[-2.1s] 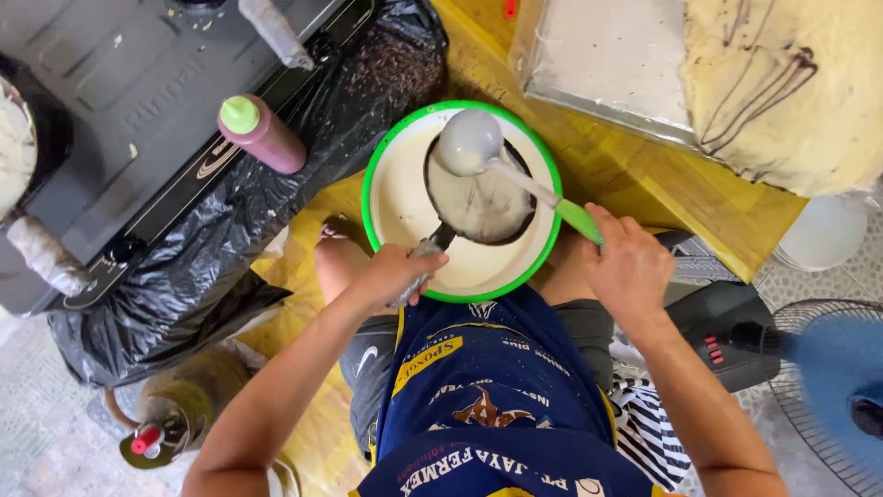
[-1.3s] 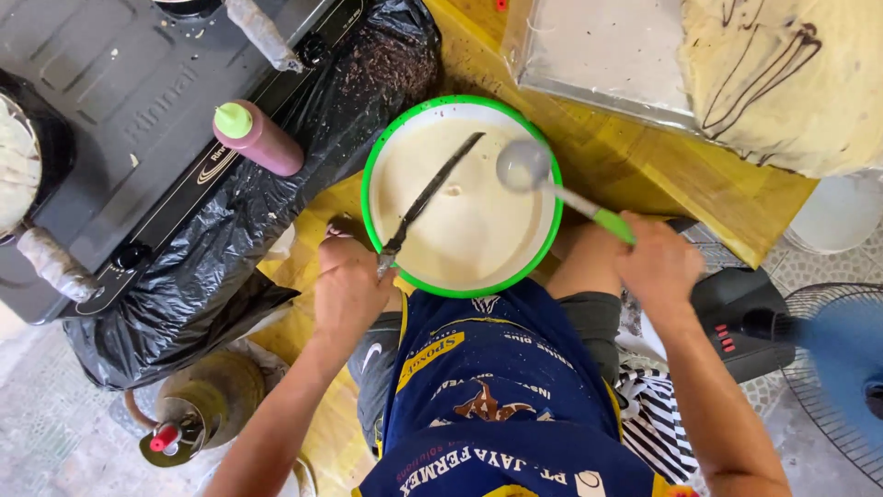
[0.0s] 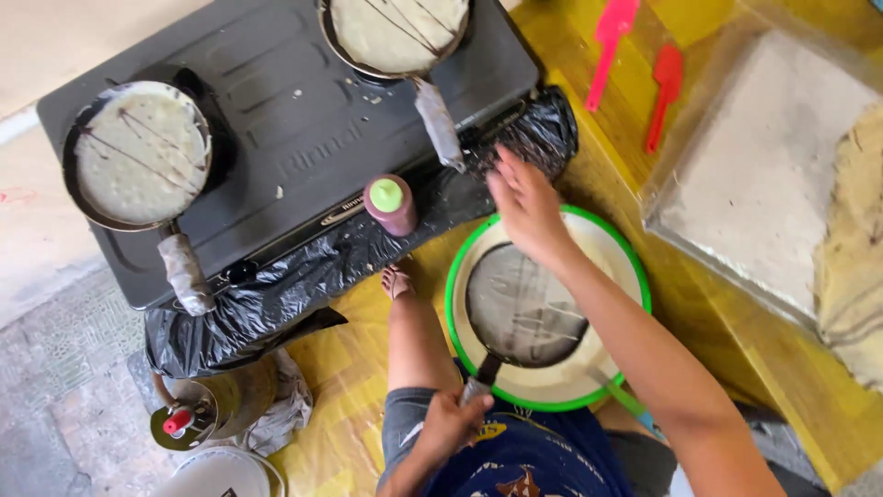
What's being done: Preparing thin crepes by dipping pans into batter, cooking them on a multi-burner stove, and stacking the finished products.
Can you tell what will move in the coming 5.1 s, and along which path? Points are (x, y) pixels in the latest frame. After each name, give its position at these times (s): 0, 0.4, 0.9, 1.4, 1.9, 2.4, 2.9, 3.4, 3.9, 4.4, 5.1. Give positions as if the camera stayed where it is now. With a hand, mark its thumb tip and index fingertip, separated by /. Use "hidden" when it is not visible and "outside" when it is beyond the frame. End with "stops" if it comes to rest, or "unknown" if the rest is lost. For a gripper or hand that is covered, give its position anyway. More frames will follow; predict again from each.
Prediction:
small black frying pan with wrapped handle: (527, 305) (470, 85) (395, 7) (395, 34) stops
small black frying pan with wrapped handle: (395, 25) outside (743, 194) outside outside (701, 124) (246, 276) (463, 314) (537, 320) (238, 240) (389, 111)
chocolate squeeze bottle with green cap: (390, 204) (390, 204) (390, 204) (390, 204) (390, 204) (390, 204) (396, 208) (539, 367) (636, 376) (474, 202) hidden
thin crepe with chocolate lines: (397, 23) outside (729, 193) (825, 208) outside stops
left hand: (491, 397)/(475, 416) (465, 186)/(469, 213) (422, 93)/(429, 105) (461, 277)/(492, 305) (531, 347)/(526, 364) (599, 353)/(586, 310) (335, 412)/(328, 423) (441, 415)/(433, 437) (494, 411)/(487, 425) (353, 368)/(351, 376) (444, 276)/(416, 298)
right hand: (493, 178)/(497, 148) (504, 70)/(475, 81) (771, 350)/(724, 308) outside outside (720, 262)/(717, 267) (376, 243)/(432, 176) (526, 397)/(525, 327) (611, 393)/(634, 343) (448, 226)/(489, 181) (661, 98)/(649, 118)

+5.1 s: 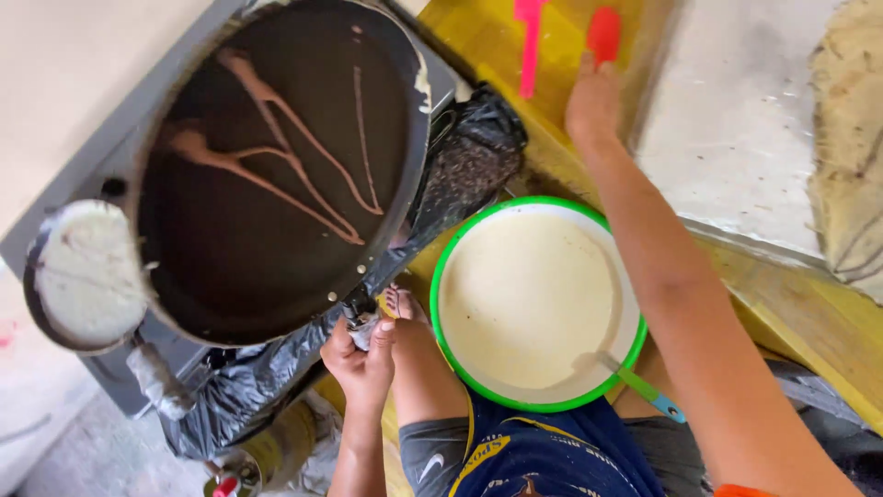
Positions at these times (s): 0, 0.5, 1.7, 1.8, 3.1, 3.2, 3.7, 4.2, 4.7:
small black frying pan with wrapped handle: (280, 173) (430, 187) outside outside (448, 319) (445, 328) (474, 337) (502, 301) (487, 297)
ladle with green handle: (632, 380) (632, 380) (632, 380) (632, 380) (632, 380) (632, 380) (618, 354) (666, 346) (592, 338)
small red spatula: (602, 44) (612, 74) outside outside (556, 105) (560, 87) (574, 133) stops
left hand: (385, 320)/(364, 348) (464, 339)/(438, 326) outside outside (452, 455)/(451, 464) (450, 456)/(447, 482) (450, 441)/(443, 461) (455, 388)/(427, 396) (455, 380)/(454, 397)
right hand: (590, 55)/(586, 78) (584, 96)/(596, 93) outside outside (568, 152)/(576, 106) (564, 133)/(585, 92) (642, 367)/(639, 370) (751, 400)/(746, 374) (691, 406)/(678, 379)

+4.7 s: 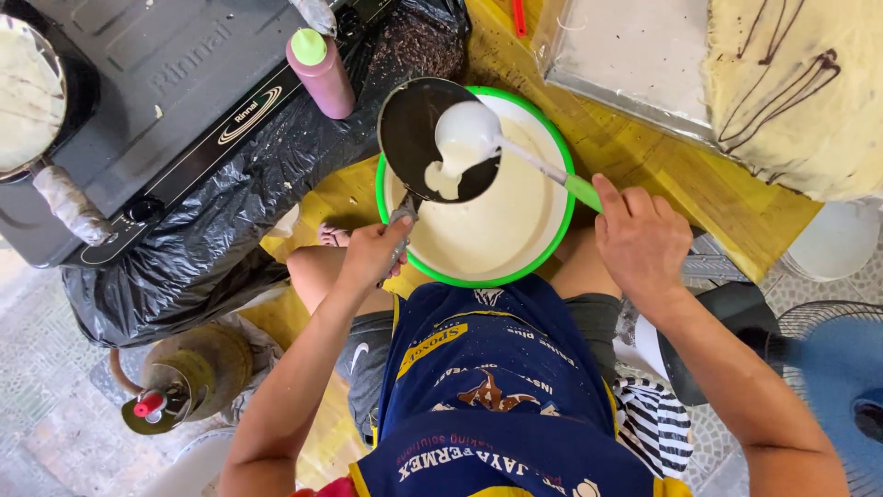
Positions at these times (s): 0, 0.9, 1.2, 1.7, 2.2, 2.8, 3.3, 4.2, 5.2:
small black frying pan with wrapped handle: (439, 141) (499, 150) (508, 190) (542, 178) (479, 168) (483, 179) (472, 165) (17, 82) hidden
small black frying pan with wrapped handle: (23, 97) (23, 97) (23, 97) (23, 97) (23, 97) (23, 97) (23, 97) outside (783, 25)
ladle with green handle: (531, 160) (539, 177) (558, 183) (608, 171) (572, 221) (545, 250) (553, 255) (564, 262) (564, 262)
thin crepe with chocolate lines: (23, 97) (23, 97) (23, 97) (23, 97) (23, 97) (23, 97) (23, 97) outside outside
left hand: (408, 223)/(406, 245) (455, 230)/(459, 257) (468, 236)/(451, 261) (481, 266)/(473, 279) (418, 252)/(391, 252) (406, 244)/(396, 254) (410, 247)/(402, 253) (80, 187)/(116, 200) unknown
right hand: (611, 210)/(600, 180) (628, 232)/(610, 206) (623, 240)/(623, 211) (662, 247)/(669, 210) (615, 263)/(624, 257) (560, 265)/(551, 263) (447, 237)/(444, 227) (347, 68)/(302, 55) (785, 146)/(832, 93)

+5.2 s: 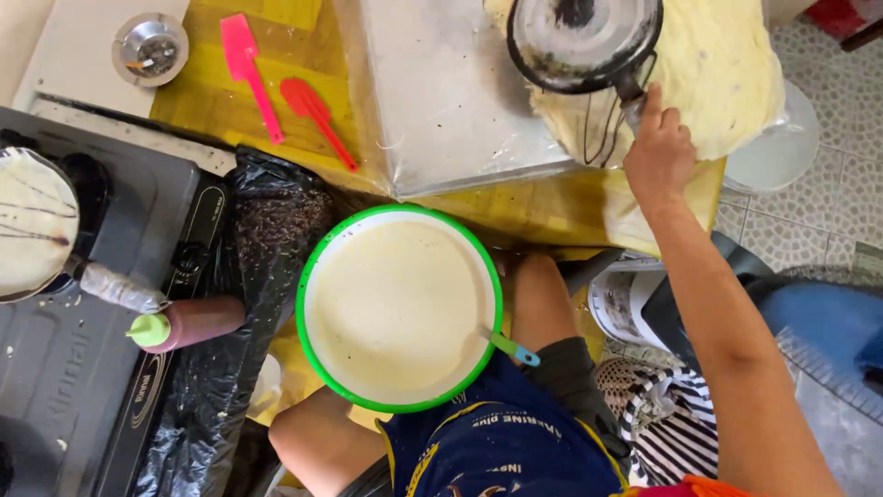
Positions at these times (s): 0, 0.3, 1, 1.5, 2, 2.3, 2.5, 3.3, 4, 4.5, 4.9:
small black frying pan with wrapped handle: (584, 34) (590, 28) (195, 302) (249, 425) (402, 324) (409, 312) (388, 310) (223, 394) (475, 261) (698, 397) (716, 442)
chocolate squeeze bottle with green cap: (190, 323) (190, 323) (201, 314) (209, 308) (394, 324) (428, 348) (441, 364) (293, 338) (203, 321) stops
small red spatula: (316, 120) (316, 120) (316, 120) (316, 120) (316, 120) (316, 120) (316, 120) (309, 107) (576, 277) (782, 491) (837, 470)
thin crepe with chocolate lines: (473, 72) (570, 29) stops
right hand: (650, 139)/(659, 84) (664, 132)/(670, 65) (344, 363)/(331, 406) (206, 335)/(208, 278) (413, 366)/(393, 312) (421, 387)/(419, 326) (412, 400)/(414, 327) (337, 155)/(331, 132) (581, 305)/(584, 288) outside (774, 478)/(778, 476)

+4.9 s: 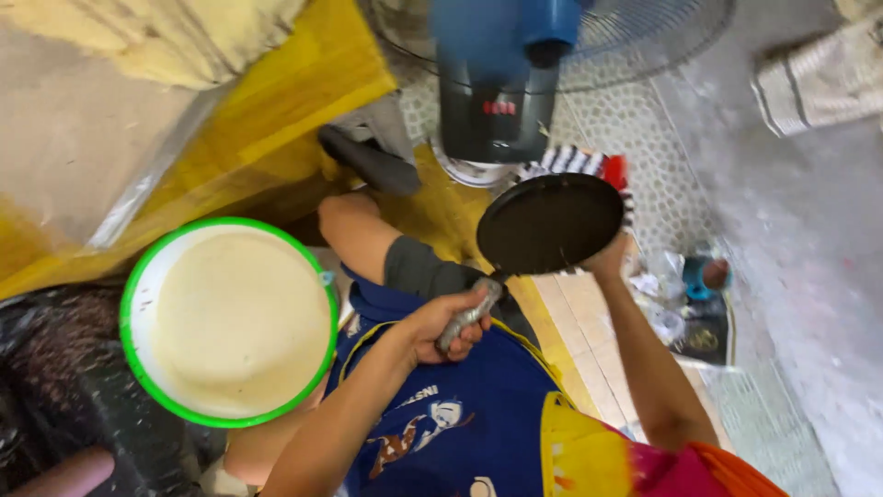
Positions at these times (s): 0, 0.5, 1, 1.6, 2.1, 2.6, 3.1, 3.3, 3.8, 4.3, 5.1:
small black frying pan with wrapped handle: (550, 224) (247, 241) (165, 432) (176, 411) (159, 385) (112, 409) (131, 372) (98, 364) (170, 358) (180, 324) (138, 399)
ladle with green handle: (326, 279) (326, 279) (326, 279) (276, 268) (244, 266) (145, 323) (125, 351) (161, 346) (211, 291) (200, 246) (319, 273)
small red spatula: (615, 174) (396, 145) outside (35, 229) stops
left hand: (484, 285)/(486, 319) (300, 391)/(324, 404) (284, 463)/(296, 489) (269, 460)/(288, 480) (238, 442)/(251, 464) (189, 456)/(227, 458) (260, 399)/(283, 392) (243, 395)/(262, 393) (223, 416)/(248, 433) (259, 405)/(278, 410) (180, 494)/outside
right hand: (597, 215)/(601, 211) (424, 174)/(409, 156) (40, 268)/outside (294, 246)/(294, 249) (264, 244)/(257, 224) (208, 298)/(157, 307) (170, 333)/(122, 346) (201, 334)/(158, 347) (242, 288)/(219, 276) (248, 251)/(213, 236) (292, 300)/(289, 297)

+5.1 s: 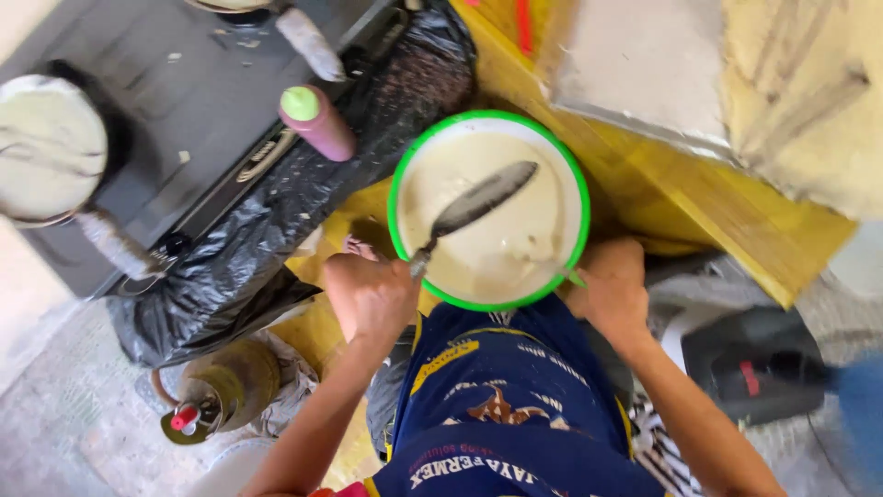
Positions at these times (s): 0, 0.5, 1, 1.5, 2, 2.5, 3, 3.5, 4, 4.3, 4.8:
small black frying pan with wrapped handle: (232, 4) (232, 4) outside outside (870, 20) (868, 9) (470, 3) (400, 128) (430, 130) (230, 131) (282, 244)
small black frying pan with wrapped handle: (484, 199) (469, 183) (449, 101) outside outside outside outside outside outside outside hidden
chocolate squeeze bottle with green cap: (317, 123) (317, 123) (317, 123) (317, 123) (317, 123) (317, 123) (317, 123) (317, 123) (317, 123) (332, 132) (358, 149)
thin crepe with chocolate lines: outside outside outside outside outside outside outside outside (818, 2) (758, 6) hidden
left hand: (411, 263)/(397, 281) (422, 265)/(401, 275) (426, 200)/(427, 229) (309, 12)/(335, 37) (412, 112)/(465, 132) (467, 222)/(487, 241) (539, 212)/(528, 187) (422, 262)/(418, 279) (440, 265)/(440, 275) (329, 313)/(356, 307) (338, 350)/(340, 374)
right hand: (581, 282)/(573, 273) (534, 248)/(552, 232) outside/(296, 9) (587, 92)/(556, 90) (758, 202)/(776, 187) (861, 161)/outside (529, 190)/(504, 195) (761, 86)/(770, 75) (738, 89)/(746, 102) (471, 166)/(479, 120) (347, 172)/(363, 113)

